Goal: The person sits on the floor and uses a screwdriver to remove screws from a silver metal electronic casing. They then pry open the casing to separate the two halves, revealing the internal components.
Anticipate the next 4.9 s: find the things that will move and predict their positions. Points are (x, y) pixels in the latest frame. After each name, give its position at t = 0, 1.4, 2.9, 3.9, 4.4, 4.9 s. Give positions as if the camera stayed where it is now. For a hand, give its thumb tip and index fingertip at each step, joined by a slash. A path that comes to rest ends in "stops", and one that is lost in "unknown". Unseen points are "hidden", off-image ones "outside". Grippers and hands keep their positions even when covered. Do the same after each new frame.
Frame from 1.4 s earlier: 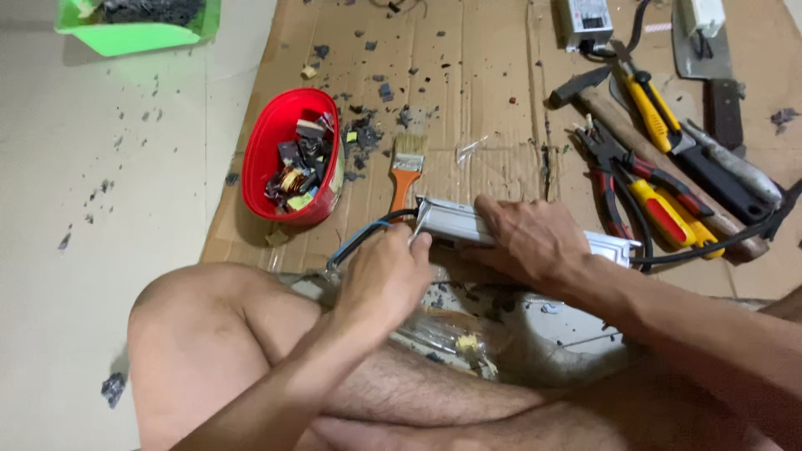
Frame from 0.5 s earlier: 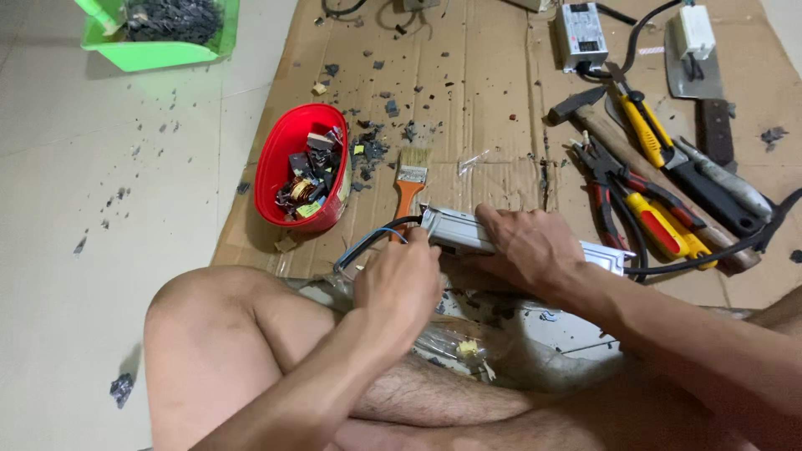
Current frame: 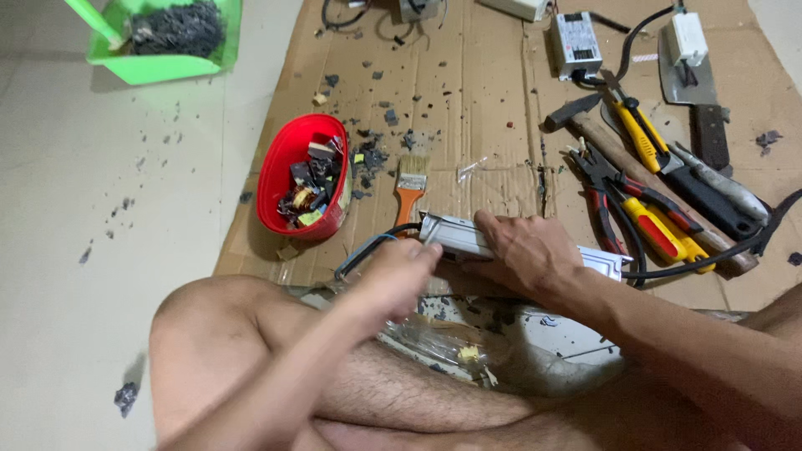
screwdriver with white and yellow handle: (424, 243) (441, 244) (450, 245) (461, 251) (465, 247) (469, 247)
left hand: (434, 254)/(438, 274) (462, 263)/(449, 280) (473, 268)/(460, 289) (482, 263)/(481, 293) (485, 287)/(461, 284) (468, 288)/(455, 274)
right hand: (481, 271)/(493, 243) (497, 265)/(501, 243) (497, 267)/(495, 235) (514, 249)/(498, 224) (515, 279)/(528, 246) (514, 281)/(535, 249)

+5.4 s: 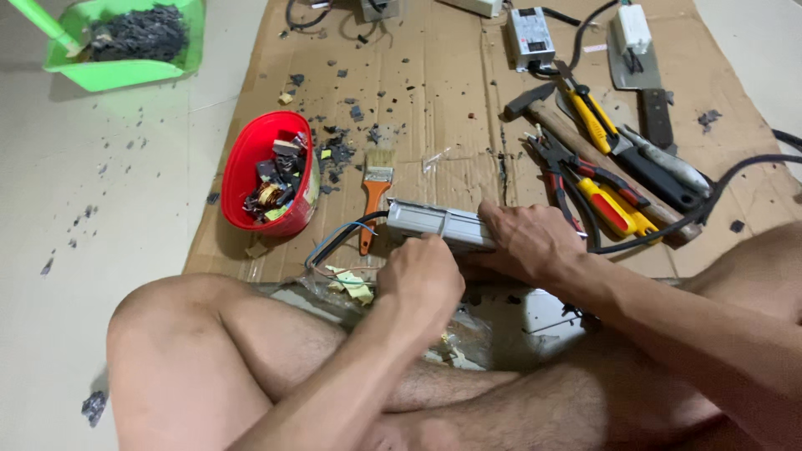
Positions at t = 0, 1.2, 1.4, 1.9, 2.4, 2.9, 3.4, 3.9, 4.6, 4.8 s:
silver metal electronic casing: (480, 231) (479, 230) (480, 232) (481, 230) (479, 227) (483, 228) (464, 234) (456, 232) stops
screwdriver with white and yellow handle: (440, 238) (450, 248) (455, 250) (460, 250) (465, 247) (470, 251) (443, 251) (439, 244) stops
left hand: (458, 295)/(433, 278) (475, 250)/(469, 269) (474, 265)/(471, 291) (486, 265)/(481, 293) (485, 255)/(486, 278) (497, 250)/(493, 267) (457, 266)/(443, 265) (447, 279)/(434, 278) (456, 272)/(435, 265) (462, 264)/(442, 274)
right hand: (485, 265)/(503, 232) (493, 261)/(504, 232) (477, 268)/(498, 231) (493, 264)/(511, 232) (488, 256)/(502, 230) (490, 267)/(496, 228) (503, 265)/(514, 240) (490, 270)/(510, 239) (497, 269)/(508, 240) (497, 270)/(512, 239)

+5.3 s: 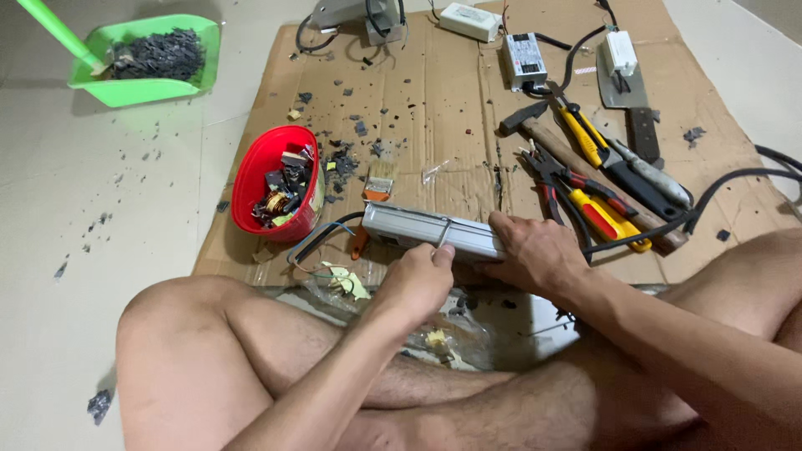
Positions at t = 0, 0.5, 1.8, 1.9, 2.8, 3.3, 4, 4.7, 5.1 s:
screwdriver with white and yellow handle: (437, 251) (464, 256) (443, 243) (446, 241) (443, 241) (449, 239) (457, 239) (443, 229) (453, 241)
left hand: (453, 256)/(450, 282) (478, 278)/(450, 269) (435, 278)/(432, 263) (435, 279)/(433, 263) (451, 259)/(435, 263) (452, 280)/(440, 275) (459, 270)/(449, 259) (438, 263)/(429, 254) (454, 265)/(440, 251)

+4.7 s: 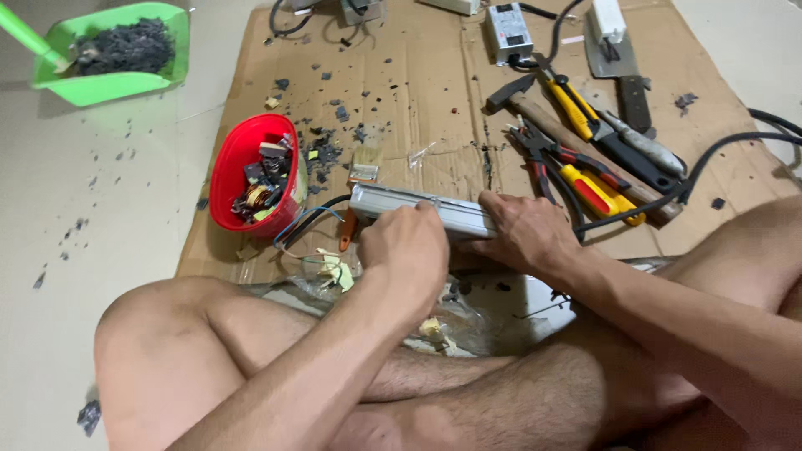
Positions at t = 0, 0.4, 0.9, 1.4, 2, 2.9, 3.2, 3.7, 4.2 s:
screwdriver with white and yellow handle: (430, 210) (441, 223) (436, 226) (433, 233) (443, 230) (456, 221) (456, 231) (460, 234) (468, 228)
left hand: (426, 247)/(417, 238) (443, 248)/(428, 234) (440, 246)/(425, 237) (447, 247)/(436, 252) (448, 241)/(452, 267) (458, 260)/(446, 244) (461, 236)/(465, 259) (479, 263)/(464, 261) (486, 257)/(468, 261)
right hand: (476, 252)/(491, 223) (476, 248)/(493, 222) (471, 250)/(492, 220) (474, 252)/(493, 221) (475, 252)/(493, 221) (495, 256)/(510, 227) stops

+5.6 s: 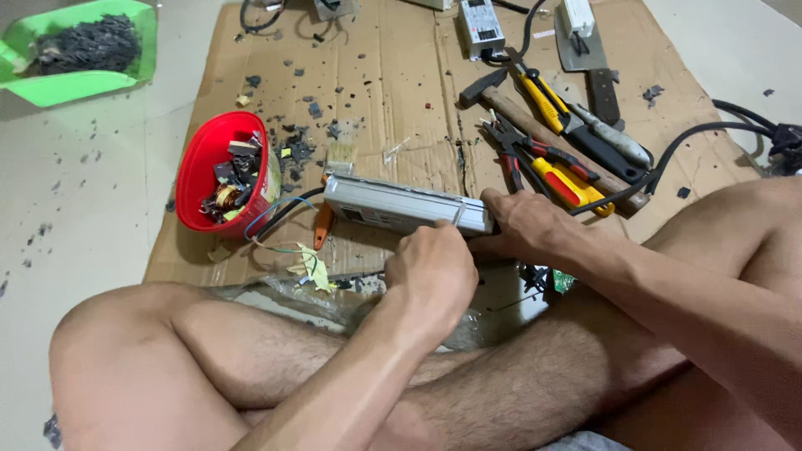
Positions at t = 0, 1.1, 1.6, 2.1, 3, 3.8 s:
left hand: (449, 267)/(436, 245) (471, 260)/(461, 276) (476, 262)/(463, 277) (483, 227)/(481, 251) (459, 247)/(444, 247) (476, 243)/(462, 269)

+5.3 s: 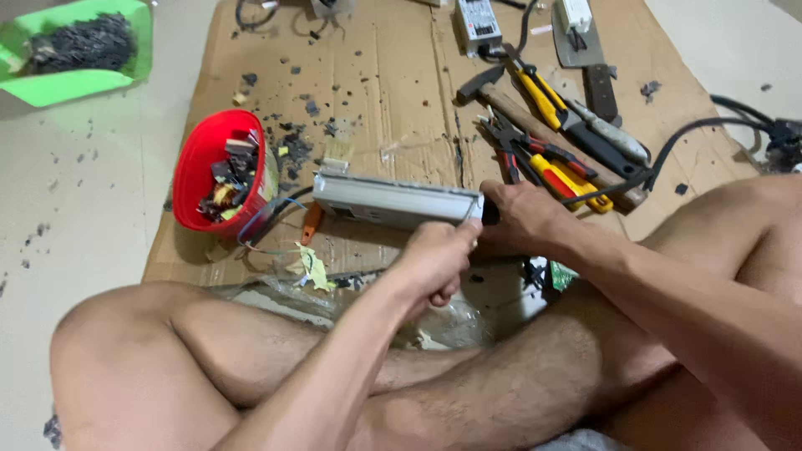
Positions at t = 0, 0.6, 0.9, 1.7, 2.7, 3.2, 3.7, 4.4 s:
silver metal electronic casing: (399, 202) (412, 189) (415, 191) (435, 210) (436, 216) (439, 205) (387, 241) (422, 185)
screwdriver with white and yellow handle: (464, 223) (340, 190) (326, 186) (462, 150) (457, 151) (478, 159) (348, 2) (314, 112)
left hand: (472, 237)/(470, 267) (360, 201)/(350, 214) (340, 194)/(337, 207) (465, 158)/(463, 167) (477, 162)/(470, 176) (459, 153)/(454, 165) (482, 82)/(469, 86) (342, 107)/(355, 123)
right hand: (469, 246)/(483, 213) (449, 229)/(417, 180) (407, 218)/(391, 200) (418, 228)/(420, 213) (389, 243)/(392, 228) (366, 228)/(370, 213) (323, 287)/(333, 253) (403, 212)/(379, 196)

